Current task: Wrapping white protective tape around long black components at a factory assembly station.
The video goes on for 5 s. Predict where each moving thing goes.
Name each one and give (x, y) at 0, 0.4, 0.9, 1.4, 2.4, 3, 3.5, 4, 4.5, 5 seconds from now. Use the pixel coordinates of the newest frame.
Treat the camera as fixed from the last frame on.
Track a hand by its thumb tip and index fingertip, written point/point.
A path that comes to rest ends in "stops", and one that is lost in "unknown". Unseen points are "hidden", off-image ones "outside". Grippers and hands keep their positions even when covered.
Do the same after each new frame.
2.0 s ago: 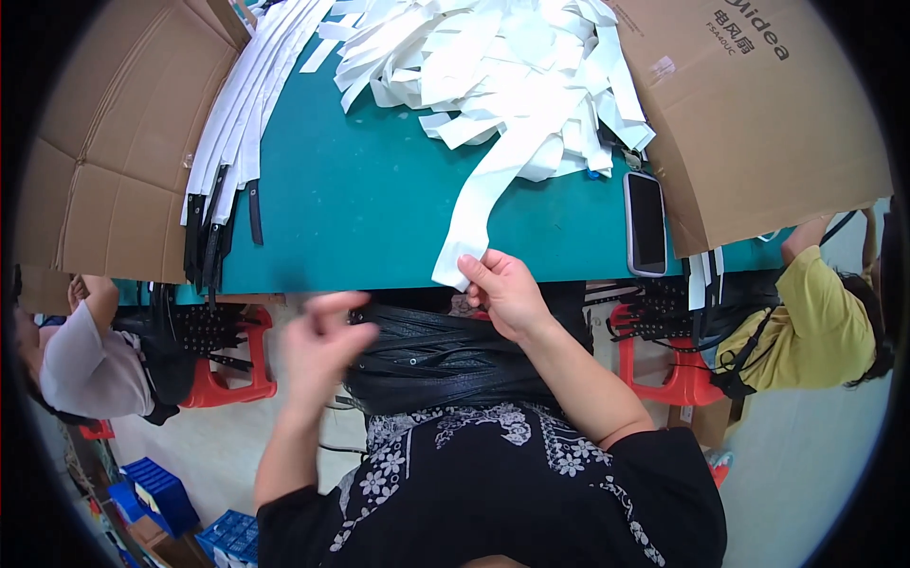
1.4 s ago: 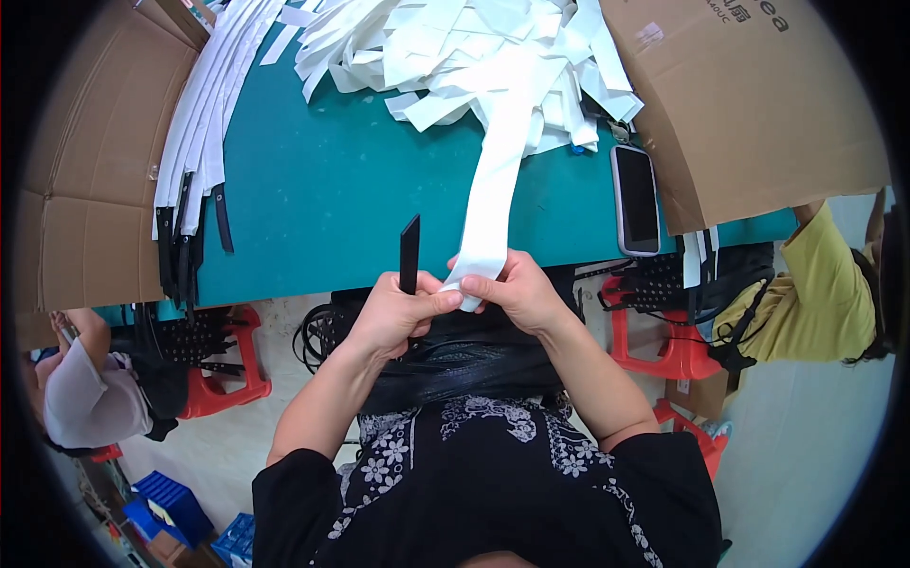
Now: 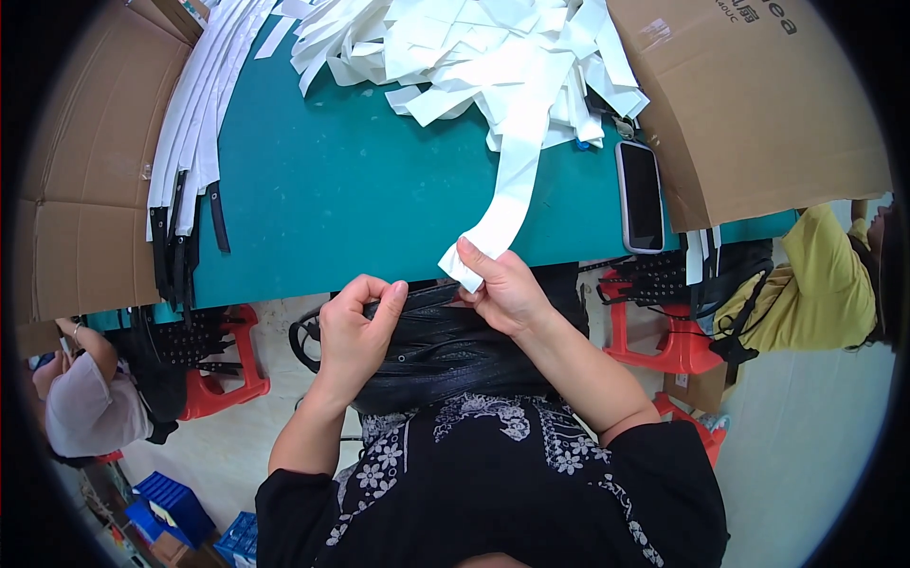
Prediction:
white fabric sleeve: (518, 168) (533, 166) (533, 168) (509, 168) (518, 188) (515, 207) (527, 252) (537, 271) (491, 218) (498, 26)
black belt with eyelets: (405, 301) (409, 292) (419, 282) (385, 326) (373, 353) (380, 355) (345, 366) (349, 373) (337, 394) (381, 292)
left hand: (399, 286)/(390, 302) (399, 277)/(396, 297) (402, 272)/(395, 261) (389, 331)/(394, 316) (357, 365)/(354, 391) (359, 363)/(369, 364) (339, 376)/(348, 390) (333, 381)/(344, 390) (336, 381)/(339, 388) (380, 262)/(385, 268)
right hand: (466, 239)/(455, 245) (461, 241)/(452, 256) (447, 242)/(446, 252) (416, 281)/(420, 277) (399, 321)/(404, 311) (377, 334)/(380, 322) (351, 353)/(355, 336) (355, 351)/(356, 342) (401, 312)/(379, 282) outside

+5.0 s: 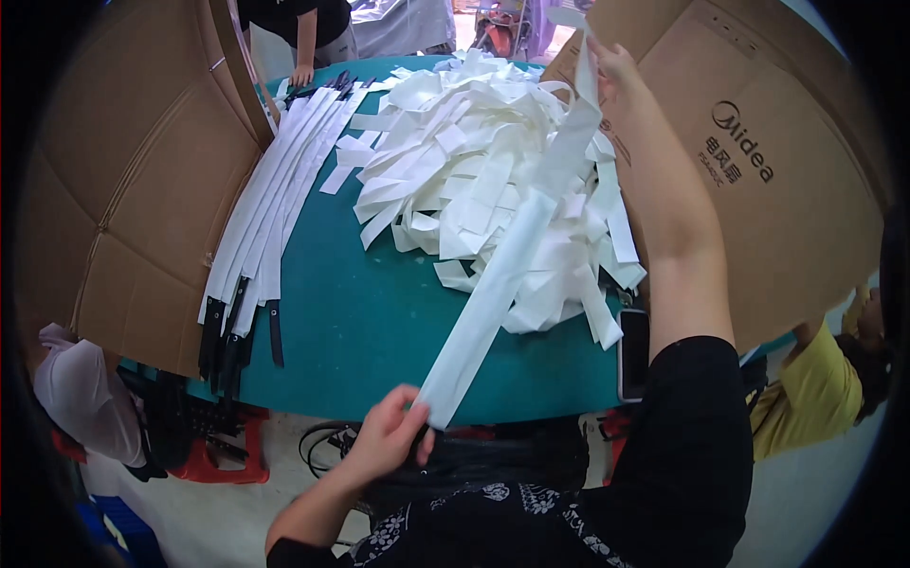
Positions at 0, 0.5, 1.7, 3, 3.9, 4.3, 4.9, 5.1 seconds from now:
white fabric sleeve: (529, 227) (513, 203) (531, 267) (572, 186) (569, 220) (558, 239) (563, 245) (548, 270)
black belt with eyelets: (422, 430) (451, 328) (424, 419) (452, 259) (475, 353) (487, 347) (524, 307) (526, 305)
left hand: (424, 409)/(427, 412) (462, 290)/(468, 303) (431, 409)/(439, 429) (477, 253)/(479, 271) (472, 359)/(477, 376) (470, 376)/(476, 391) (463, 406)/(468, 419) (456, 394)/(471, 406)
right hand: (587, 41)/(594, 46) (487, 296)/(486, 312) (446, 393)/(448, 402) (521, 240)/(526, 255) (494, 345)/(498, 358) (487, 370)/(491, 379) (487, 369)/(495, 382) (472, 402)/(485, 409)

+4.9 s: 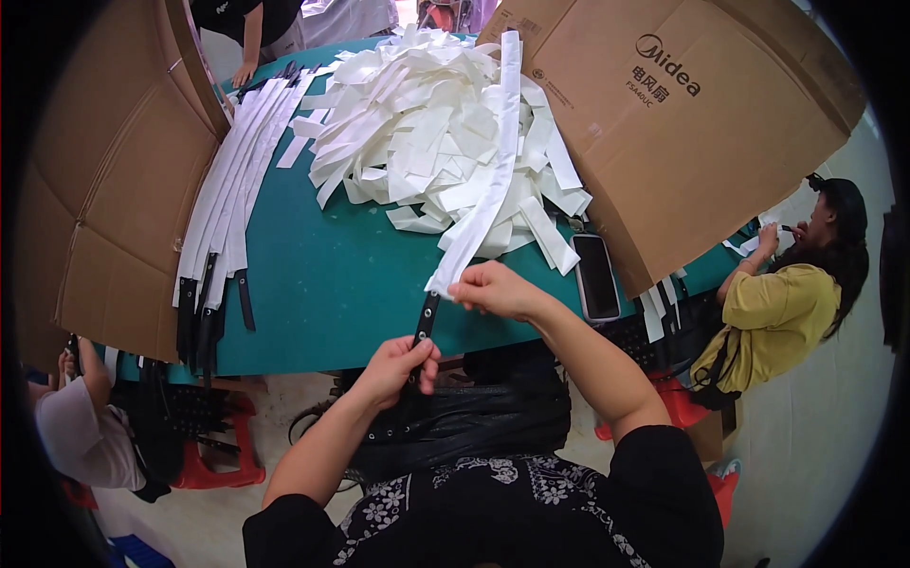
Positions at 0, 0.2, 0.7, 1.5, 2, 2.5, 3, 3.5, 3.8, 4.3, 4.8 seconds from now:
white fabric sleeve: (502, 173) (490, 196) (443, 223) (213, 163) (209, 177) (209, 177) (209, 177) (209, 177) hidden hidden hidden
black belt with eyelets: (473, 234) (475, 231) (436, 237) (210, 170) (207, 185) (207, 185) (207, 185) (207, 185) hidden hidden hidden
white fabric sleeve: hidden hidden hidden hidden hidden hidden hidden hidden (405, 111) (532, 224) (482, 275)
left hand: (428, 338)/(435, 352) (418, 324)/(437, 338) (346, 371)/(353, 381) (182, 246)/(181, 257) (249, 234)/(240, 221) (326, 223)/(319, 213) (326, 257)/(321, 248) (325, 319)/(319, 310) (338, 335)/(333, 326) (523, 387)/(512, 376) (384, 391)/(379, 391)
right hand: (446, 297)/(456, 311) (435, 329)/(450, 338) (453, 209)/(432, 225) (366, 89)/(378, 84) (441, 87)/(447, 85) (338, 132)/(351, 130) (376, 135)/(378, 130) (373, 147)/(381, 138) (415, 90)/(418, 93) (552, 266)/(546, 265) (456, 377)/(453, 373)

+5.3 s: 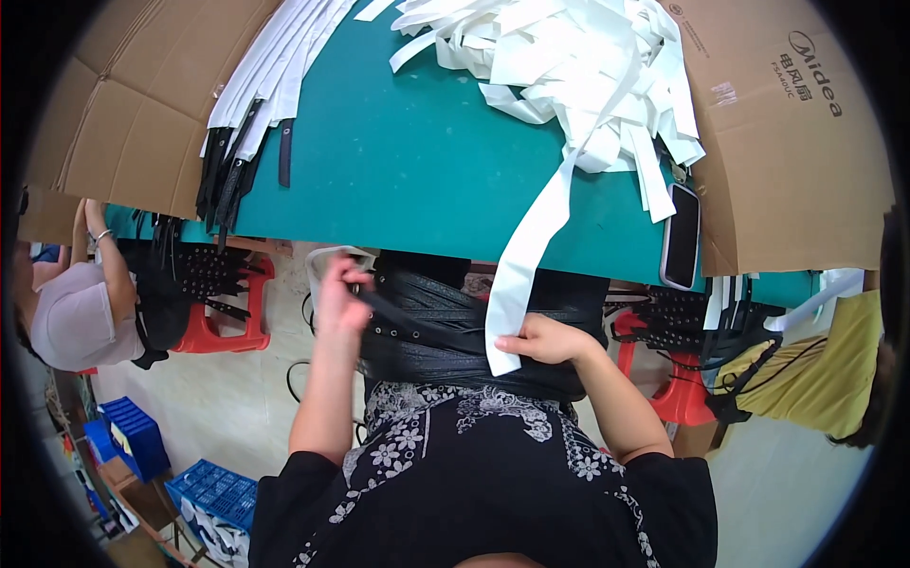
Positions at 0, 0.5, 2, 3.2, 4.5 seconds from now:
white fabric sleeve: (560, 185) (596, 220) (586, 172) (574, 138) (631, 204)
black belt with eyelets: (427, 329) (456, 297) (453, 296) (494, 310) (472, 362)
left hand: (343, 257)/(343, 257) (443, 306)/(452, 301) (463, 315)/(465, 297) (515, 283)/(526, 308) (485, 353)/(479, 394)
right hand: (497, 343)/(492, 344) (508, 258)/(497, 263) (479, 261)/(477, 256) (497, 246)/(487, 243) (492, 333)/(487, 312)

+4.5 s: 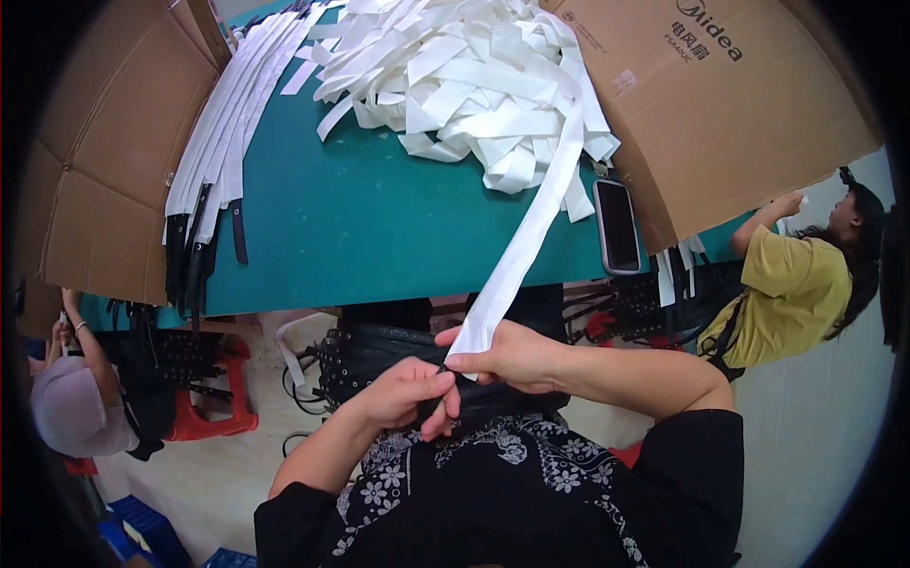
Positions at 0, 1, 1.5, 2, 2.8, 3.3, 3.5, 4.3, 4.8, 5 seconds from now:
white fabric sleeve: (546, 206) (544, 226) (490, 123) (429, 25) (421, 63) (412, 70) (413, 74) (401, 65) (391, 100) (375, 105)
black belt with eyelets: (438, 386) (444, 399) (354, 373) (389, 195) (413, 201) (412, 180) (409, 175) (406, 139) (389, 152) (375, 132)
left hand: (447, 375)/(453, 415) (417, 340)/(457, 363) (339, 377)/(348, 410) (386, 178)/(410, 204) (415, 225)/(430, 238) (410, 246)/(431, 261) (398, 226)/(421, 242) (426, 283)/(440, 291) (394, 268)/(412, 282) (368, 269)/(382, 279)
right hand: (449, 356)/(442, 339) (433, 391)/(428, 341) (507, 70)/(501, 72) outside (423, 153)/(426, 167) (414, 198)/(425, 212) (408, 207)/(417, 219) (408, 200)/(415, 209) (393, 246)/(399, 250) (376, 237)/(371, 238)

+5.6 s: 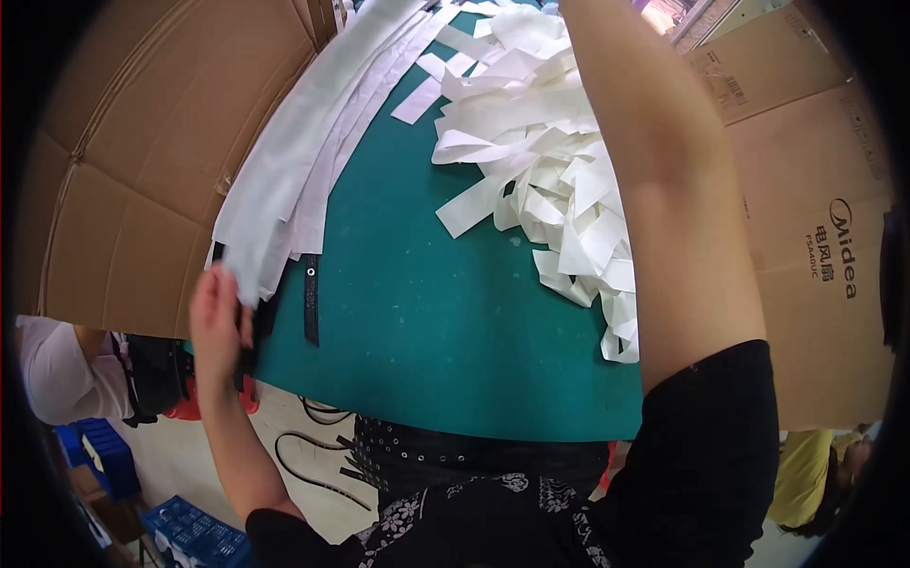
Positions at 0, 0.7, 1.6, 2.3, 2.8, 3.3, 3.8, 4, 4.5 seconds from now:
white fabric sleeve: hidden (516, 185) (502, 252) (523, 347) (640, 321) (638, 321) (647, 370) (645, 368) (558, 409)
left hand: (229, 270)/(242, 280) (362, 227)/(350, 215) (519, 273)/(509, 271) (502, 182)/(516, 188) (671, 56)/(633, 56) (516, 385)/(508, 374) (541, 463)/(537, 444) (495, 485)/(495, 474) (493, 458)/(489, 447)
right hand: outside (545, 163)/(552, 151) (556, 343)/(572, 326) (552, 482)/(542, 479) (611, 442)/(600, 445) (578, 392)/(565, 390) (617, 400)/(606, 399) (603, 414)/(591, 412) (543, 477)/(525, 465)

